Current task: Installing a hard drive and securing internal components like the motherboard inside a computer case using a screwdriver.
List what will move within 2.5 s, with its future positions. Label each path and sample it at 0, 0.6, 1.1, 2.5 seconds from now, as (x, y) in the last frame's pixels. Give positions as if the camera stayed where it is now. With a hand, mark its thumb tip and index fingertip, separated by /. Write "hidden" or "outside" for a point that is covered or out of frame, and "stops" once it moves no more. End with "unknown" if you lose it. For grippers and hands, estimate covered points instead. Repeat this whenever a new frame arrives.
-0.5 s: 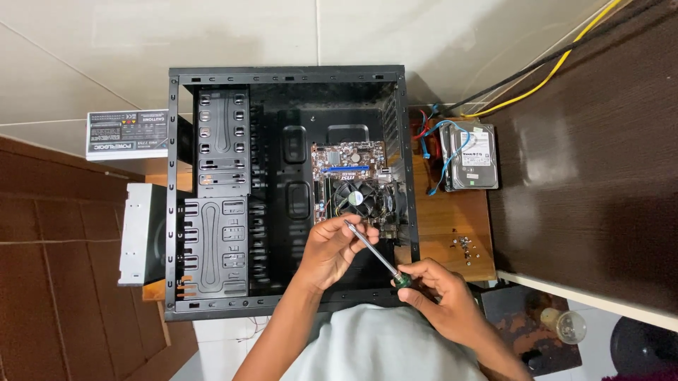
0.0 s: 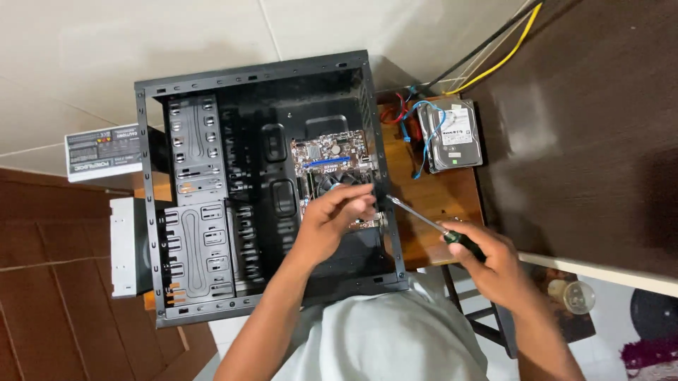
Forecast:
screwdriver with dark green handle: (441, 230) (464, 241) (467, 238) (450, 221)
small silver screw: (391, 198) (411, 220) hidden hidden
left hand: (361, 203)/(371, 188) (412, 219)/(416, 217) (407, 227)/(405, 223) (396, 204)/(396, 206)
right hand: (452, 247)/(441, 224) (474, 252)/(468, 240) (480, 248)/(478, 237) (462, 224)/(445, 218)

